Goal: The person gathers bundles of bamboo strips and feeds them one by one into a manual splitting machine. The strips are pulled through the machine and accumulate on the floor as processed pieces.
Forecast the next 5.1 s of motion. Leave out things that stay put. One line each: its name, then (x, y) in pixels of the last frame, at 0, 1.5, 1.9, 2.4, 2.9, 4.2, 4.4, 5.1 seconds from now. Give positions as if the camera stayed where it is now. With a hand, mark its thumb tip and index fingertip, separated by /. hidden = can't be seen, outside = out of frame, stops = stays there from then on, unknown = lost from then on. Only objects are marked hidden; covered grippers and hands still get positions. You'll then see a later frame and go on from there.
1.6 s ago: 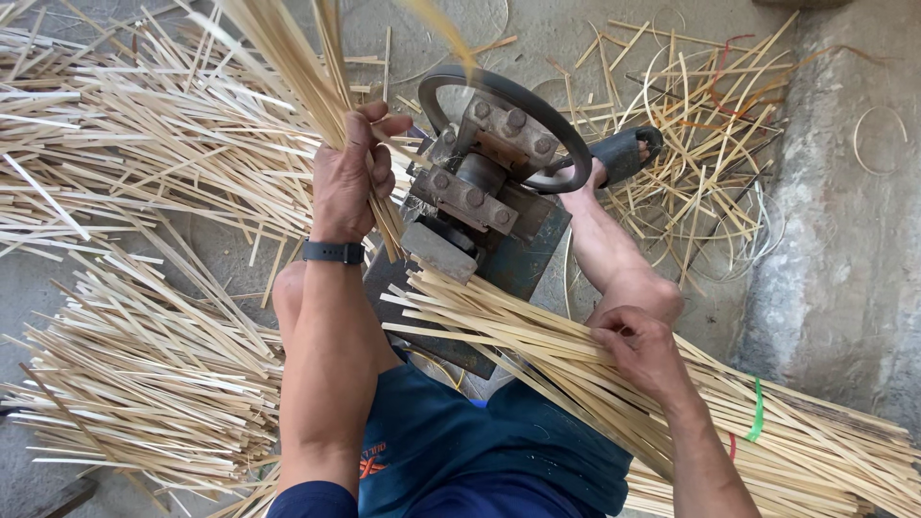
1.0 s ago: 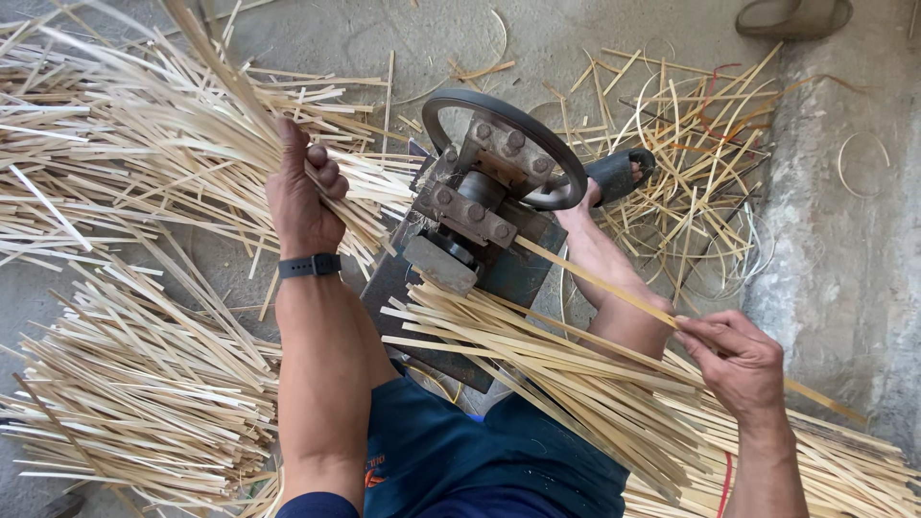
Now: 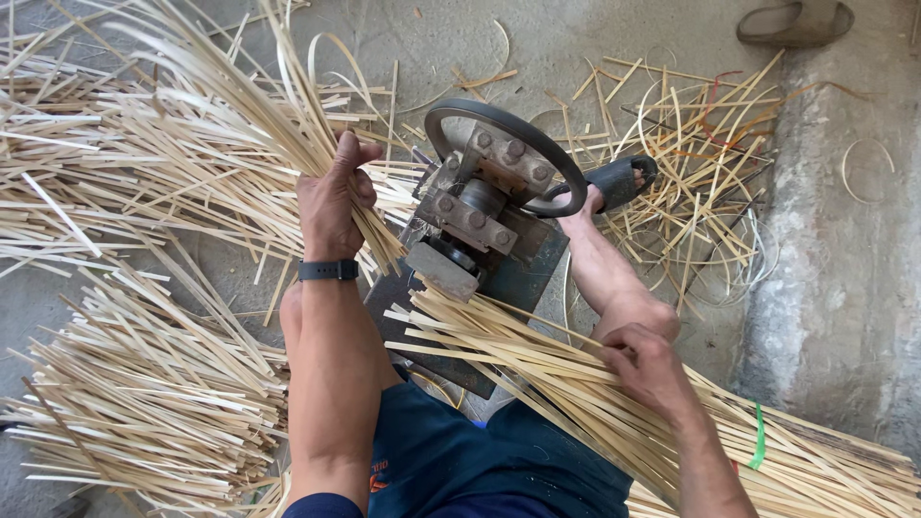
bunch of thin split bamboo strips: (299, 132) (299, 142) (338, 133) (313, 136) (318, 132) (306, 130) (313, 130) (261, 128)
single bamboo strip: hidden (679, 326) (548, 257) hidden hidden hidden hidden hidden
single bamboo strip: hidden hidden hidden (633, 347) (640, 303) hidden hidden hidden
left hand: (347, 136)/(347, 134) (354, 149)/(352, 153) (395, 152)/(397, 154) (363, 141)/(370, 153) (381, 150)/(376, 147) (381, 153)/(377, 149) (372, 144)/(384, 151) (315, 123)/(321, 126)
right hand: (605, 353)/(603, 344) (678, 331)/(678, 317) (606, 335)/(605, 324) (639, 359)/(636, 343) (640, 310)/(639, 296) (594, 340)/(591, 324) (579, 364)/(577, 359) (665, 331)/(667, 314)

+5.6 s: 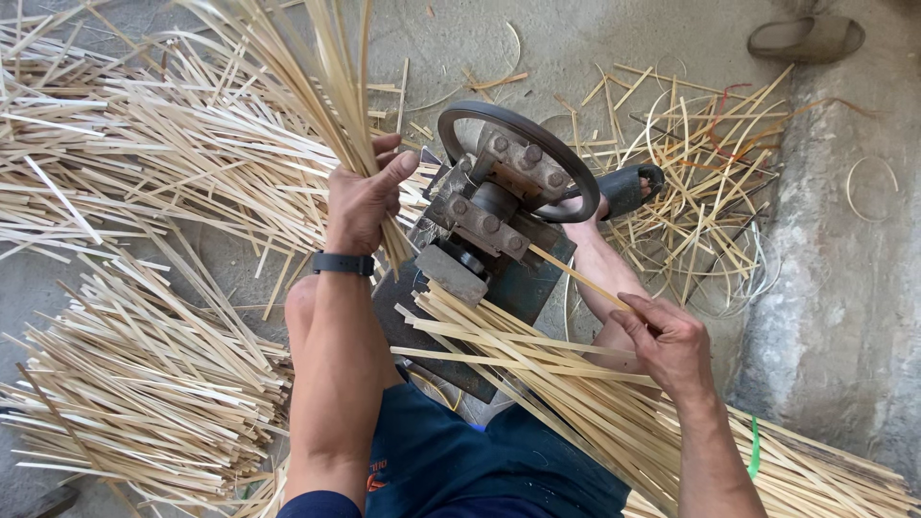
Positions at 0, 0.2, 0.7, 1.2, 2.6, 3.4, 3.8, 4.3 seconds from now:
bunch of thin split bamboo strips: (334, 118) (345, 118) (307, 116) (326, 120) (337, 112) (272, 124) (330, 111) (310, 112)
single bamboo strip: hidden hidden hidden hidden hidden (689, 344) (584, 282) hidden
left hand: (410, 153)/(398, 140) (407, 145)/(410, 144) (364, 129)/(366, 144) (393, 144)/(386, 146) (399, 136)/(392, 142) (328, 124)/(347, 138) (409, 144)/(398, 142) (372, 131)/(381, 136)
right hand: (616, 315)/(622, 296) (598, 359)/(599, 346) (709, 359)/(712, 341) (702, 355)/(705, 338) (706, 350)/(710, 333) (704, 364)/(714, 343) (649, 337)/(660, 317) (635, 376)/(632, 364)

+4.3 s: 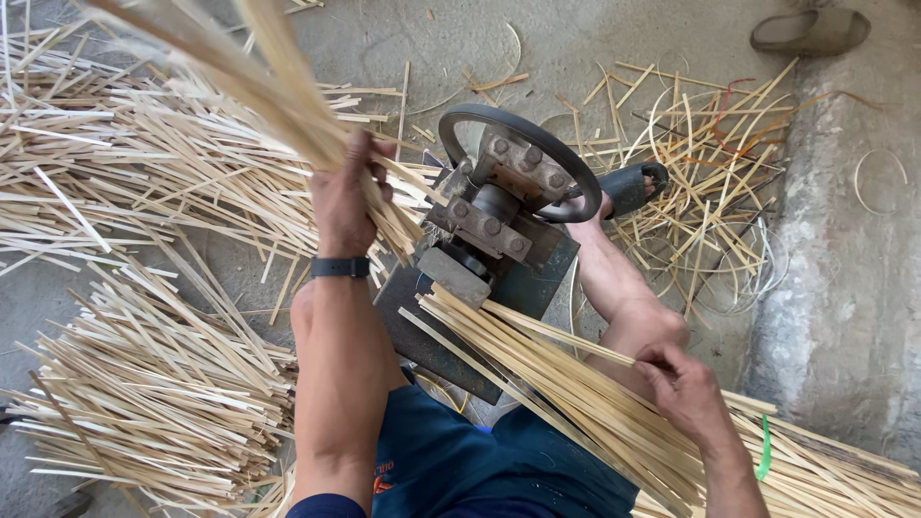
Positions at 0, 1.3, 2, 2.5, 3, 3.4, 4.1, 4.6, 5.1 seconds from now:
bunch of thin split bamboo strips: (295, 115) (317, 116) (395, 101) (156, 86) (306, 94) (335, 93) (230, 119) (303, 105) (263, 105)
single bamboo strip: hidden hidden (512, 138) (631, 229) (608, 234) (588, 236) hidden hidden hidden
single bamboo strip: hidden hidden hidden hidden hidden hidden (632, 340) (593, 290) hidden
left hand: (358, 132)/(369, 137) (380, 137)/(387, 149) (448, 272)/(467, 247) (263, 153)/(293, 155) (394, 127)/(398, 131) (404, 129)/(407, 133) (301, 126)/(322, 147) (383, 143)/(380, 147) (327, 122)/(349, 133)
right hand: (635, 369)/(633, 357) (610, 369)/(612, 350) (593, 309)/(597, 282) (641, 257)/(640, 236) (621, 246)/(627, 236) (610, 259)/(614, 247) (661, 353)/(661, 340) (602, 309)/(614, 290) (628, 365)/(623, 353)

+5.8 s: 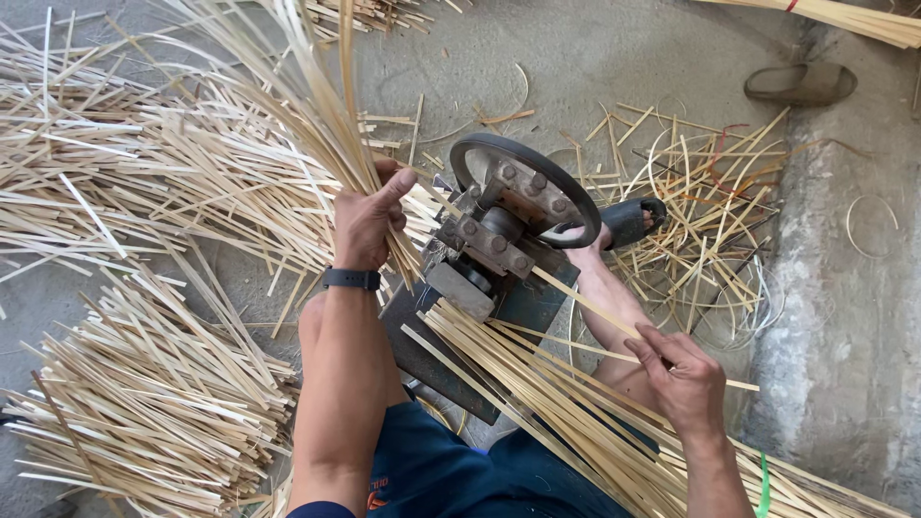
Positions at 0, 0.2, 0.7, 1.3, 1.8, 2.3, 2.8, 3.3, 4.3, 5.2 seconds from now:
bunch of thin split bamboo strips: (331, 137) (356, 143) (286, 150) (443, 156) (180, 157) (299, 159) (309, 161) (322, 152) (351, 150) (292, 140)
single bamboo strip: (590, 307) (548, 284) hidden hidden hidden hidden hidden hidden hidden hidden
single bamboo strip: (619, 355) (619, 355) (648, 393) hidden hidden hidden hidden hidden hidden hidden
single bamboo strip: hidden hidden hidden (631, 125) (694, 324) (570, 287) (649, 356) (750, 268) hidden hidden
left hand: (410, 172)/(395, 166) (413, 169)/(424, 181) (353, 158)/(355, 163) (483, 324)/(482, 319) (271, 169)/(280, 173) (359, 171)/(362, 180) (365, 171)/(366, 172) (368, 167)/(368, 169) (413, 175)/(413, 174) (344, 145)/(348, 150)
right hand: (632, 347)/(641, 329) (604, 365)/(615, 338) (648, 392)/(653, 382) (533, 316)/(492, 297) (651, 323)/(657, 302) (572, 301)/(578, 282) (626, 341)/(624, 337) (663, 294)/(665, 281) (598, 324)/(605, 311) (662, 380)/(658, 366)

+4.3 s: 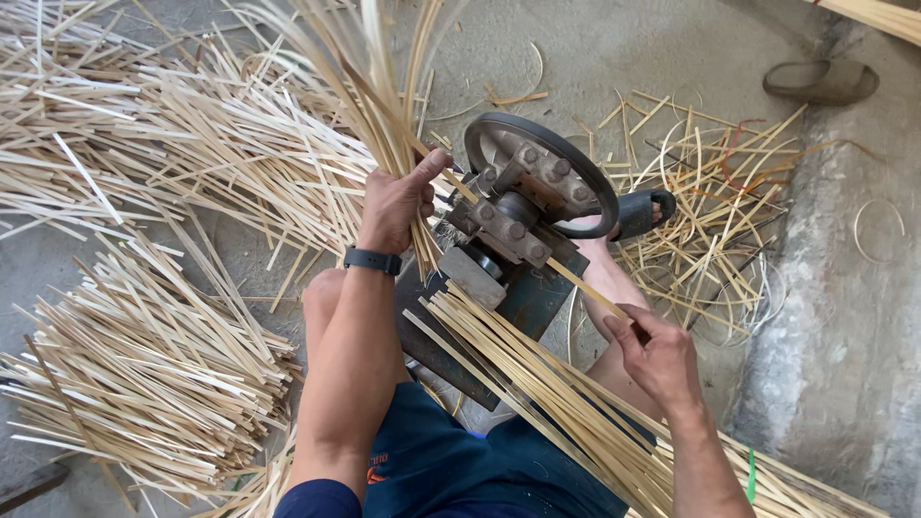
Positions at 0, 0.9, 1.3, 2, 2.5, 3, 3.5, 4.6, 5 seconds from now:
bunch of thin split bamboo strips: (377, 122) (317, 106) (358, 116) (305, 105) (310, 108) (448, 132) (278, 118) (361, 121) (356, 122)
single bamboo strip: hidden (663, 373) (626, 308) hidden hidden hidden hidden hidden hidden
single bamboo strip: hidden hidden hidden hidden hidden (595, 130) (741, 324) hidden hidden
left hand: (439, 154)/(438, 153) (372, 115)/(374, 122) (427, 142)/(413, 133) (375, 121)/(374, 121) (359, 126)/(370, 121) (497, 256)/(503, 251) (373, 149)/(377, 149) (421, 143)/(420, 148) (417, 140)/(415, 143)
right hand: (611, 323)/(619, 311) (672, 384)/(669, 370) (642, 332)/(647, 316) (600, 356)/(600, 341) (607, 365)/(606, 357) (604, 284)/(624, 234) (757, 335)/(741, 327) (656, 378)/(651, 367) (674, 386)/(673, 372)

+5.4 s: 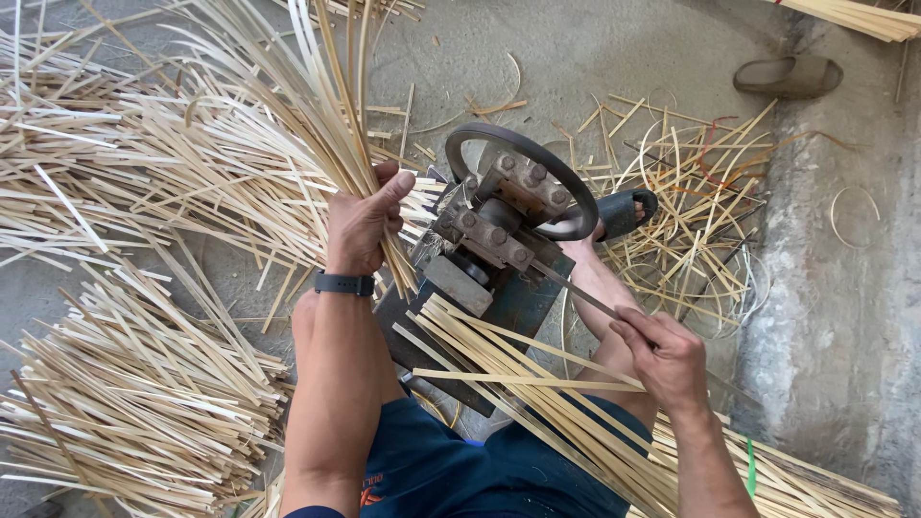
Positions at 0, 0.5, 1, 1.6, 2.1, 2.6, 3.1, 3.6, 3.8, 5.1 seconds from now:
bunch of thin split bamboo strips: (334, 144) (356, 131) (308, 130) (330, 131) (326, 144) (250, 117) (308, 131) (325, 138) (315, 137) (274, 151)
single bamboo strip: (619, 317) (355, 112) hidden hidden hidden hidden hidden hidden hidden hidden
single bamboo strip: hidden hidden (676, 351) (387, 153) hidden hidden hidden hidden hidden hidden
single bamboo strip: hidden hidden hidden hidden (407, 133) (724, 325) (649, 328) hidden hidden hidden
left hand: (408, 176)/(398, 170) (412, 154)/(419, 164) (374, 150)/(373, 162) (387, 153)/(391, 158) (403, 226)/(396, 213) (335, 170)/(341, 170) (370, 159)/(366, 157) (391, 162)/(382, 157) (381, 160)/(375, 157) (349, 191)/(356, 196)
right hand: (617, 326)/(621, 309) (595, 374)/(595, 364) (639, 340)/(644, 326) (585, 398)/(588, 392) (585, 334)/(597, 307) (651, 315)/(644, 290) (592, 315)/(598, 297) (576, 384)/(578, 379) (639, 374)/(636, 362) (572, 349)/(575, 322)

